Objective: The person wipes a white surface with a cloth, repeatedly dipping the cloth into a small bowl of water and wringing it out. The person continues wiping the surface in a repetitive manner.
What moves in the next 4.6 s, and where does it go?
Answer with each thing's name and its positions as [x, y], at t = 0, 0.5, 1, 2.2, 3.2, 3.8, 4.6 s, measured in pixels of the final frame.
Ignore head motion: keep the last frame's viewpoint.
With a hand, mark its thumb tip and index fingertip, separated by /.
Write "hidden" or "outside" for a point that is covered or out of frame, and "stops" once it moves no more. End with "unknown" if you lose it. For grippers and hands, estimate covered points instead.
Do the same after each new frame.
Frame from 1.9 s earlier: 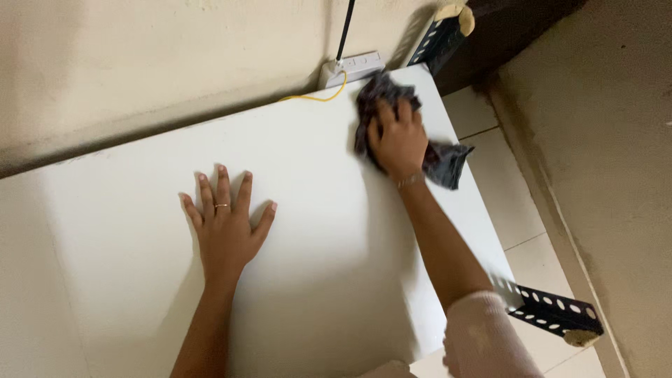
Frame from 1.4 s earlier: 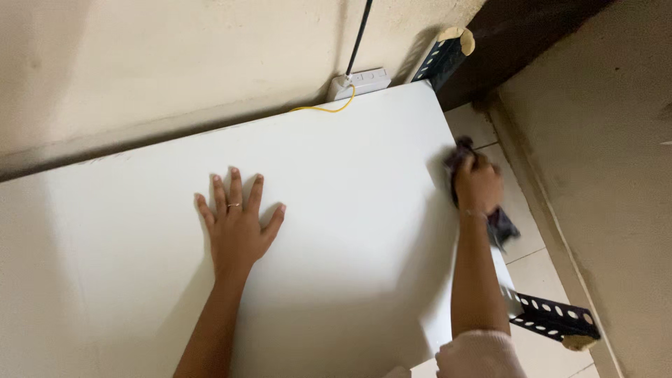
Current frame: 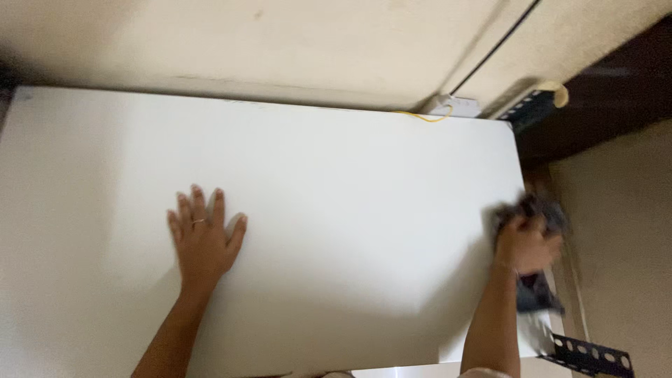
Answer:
grey and maroon plaid cloth: [530, 247] [437, 220] [129, 273] outside [263, 189] [246, 333] [221, 332]
left hand: [243, 218]/[217, 191] [214, 234]/[203, 214] [50, 295]/[22, 279] outside [141, 373]/[124, 352] outside outside/[2, 343]
right hand: [522, 216]/[541, 216] [411, 197]/[430, 182] [109, 290]/[96, 266] outside [231, 200]/[235, 170] [257, 330]/[246, 318] [204, 354]/[176, 336]

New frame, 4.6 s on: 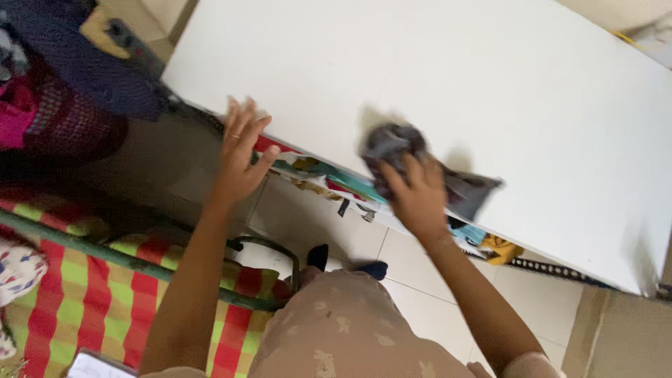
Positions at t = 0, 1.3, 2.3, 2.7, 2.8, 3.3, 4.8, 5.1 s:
grey and maroon plaid cloth: [420, 170] [407, 176] [642, 238] [639, 245] [638, 248] [529, 220] outside outside
left hand: [273, 146]/[261, 114] [299, 161]/[281, 129] [408, 172]/[390, 134] [410, 169]/[393, 130] [413, 168]/[395, 130] [411, 170]/[404, 135] [422, 136]/[408, 101] [431, 103]/[410, 71]
right hand: [390, 189]/[383, 160] [379, 196]/[369, 190] [620, 242]/[651, 230] [627, 251]/[659, 240] [624, 250]/[654, 240] [497, 221]/[525, 202] outside [658, 162]/outside

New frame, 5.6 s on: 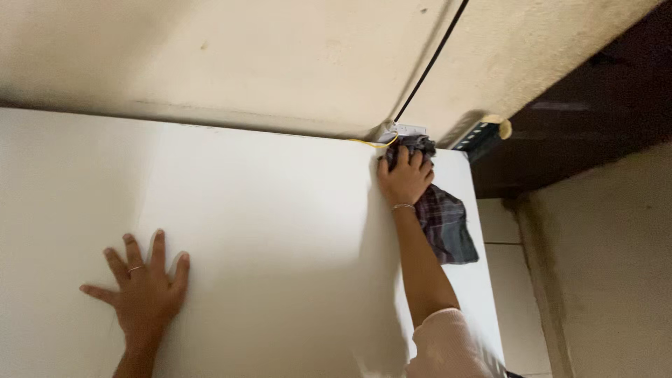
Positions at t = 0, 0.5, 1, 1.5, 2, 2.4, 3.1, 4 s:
grey and maroon plaid cloth: [433, 205] [319, 184] [246, 184] [34, 200] outside outside outside outside
left hand: [184, 260]/[155, 236] [182, 264]/[149, 238] [168, 264]/[135, 240] outside outside outside outside outside
right hand: [382, 162]/[403, 150] [257, 149]/[281, 134] [171, 162]/[194, 143] outside outside outside outside outside

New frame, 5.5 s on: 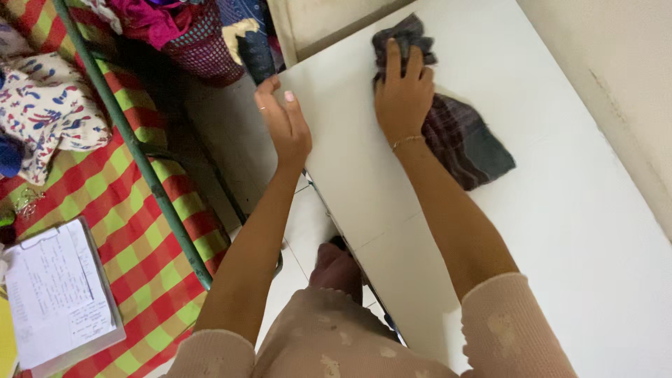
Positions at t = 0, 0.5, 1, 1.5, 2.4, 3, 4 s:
grey and maroon plaid cloth: [441, 116] [447, 107] [379, 98] [446, 150] [445, 341] outside outside
left hand: [286, 94]/[277, 79] [274, 89]/[258, 90] [275, 89]/[251, 87] [275, 88]/[246, 88] [433, 230]/[447, 205] [472, 324]/[491, 295] outside
right hand: [374, 79]/[387, 46] [389, 68]/[403, 40] [317, 94]/[311, 66] [385, 137]/[388, 110] [416, 295]/[437, 286] outside outside

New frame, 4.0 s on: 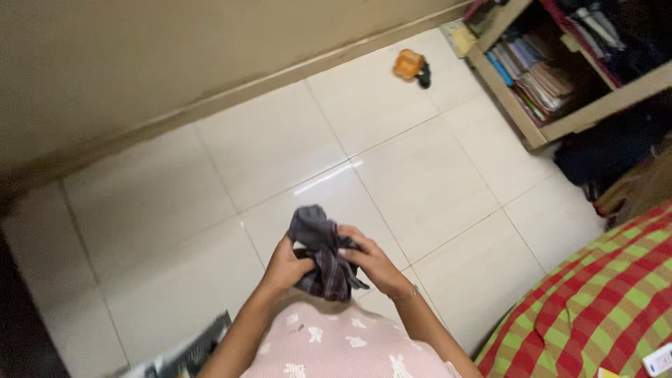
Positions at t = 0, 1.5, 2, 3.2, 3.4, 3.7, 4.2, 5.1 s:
grey and maroon plaid cloth: [326, 255] [568, 26] [562, 8] outside stops
small dark green cloth: [424, 75] [424, 75] [424, 75] [468, 97] [475, 97] [480, 91] [457, 47] [455, 49]
left hand: [320, 260]/[313, 222] [515, 60]/[510, 56] [494, 69]/[487, 71] [473, 66]/[468, 67] [474, 73]/[476, 74] [480, 72]/[479, 78] [482, 61]/[476, 67] [477, 55]/[472, 63]
right hand: [343, 252]/[333, 235] [540, 86]/[546, 71] [551, 64]/[555, 44] [476, 75]/[474, 76] [476, 71]/[474, 69] [479, 56]/[480, 54] [460, 39]/[459, 33] [462, 37]/[460, 27]

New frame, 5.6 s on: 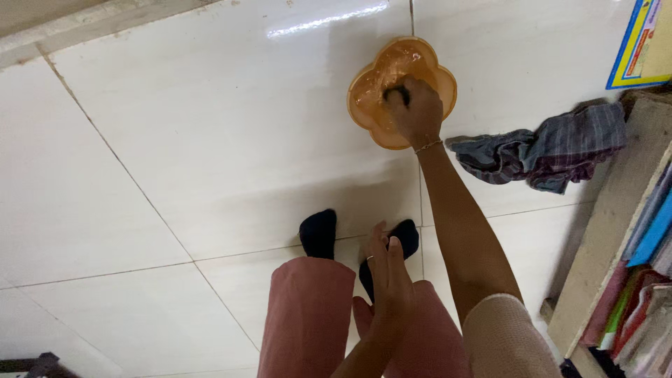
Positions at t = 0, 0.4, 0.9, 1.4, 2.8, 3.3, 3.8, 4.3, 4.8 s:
small dark green cloth: [399, 96] [409, 94] [423, 91] hidden [403, 67] [414, 64] [406, 75] [399, 84] [393, 93]
left hand: [391, 239]/[383, 223] [389, 239]/[383, 223] [394, 242]/[391, 226] [397, 244]/[396, 230] [399, 232]/[394, 222] [408, 225]/[407, 216] [395, 200]/[405, 186] [401, 194]/[397, 174] [375, 190]/[367, 174]
right hand: [390, 92]/[396, 92] [395, 95]/[400, 90] [402, 84]/[412, 88] [413, 71]/[409, 95] [372, 101]/[385, 65] [393, 67]/[398, 66] [418, 51]/[415, 84] [393, 61]/[391, 82] [390, 62]/[386, 72]

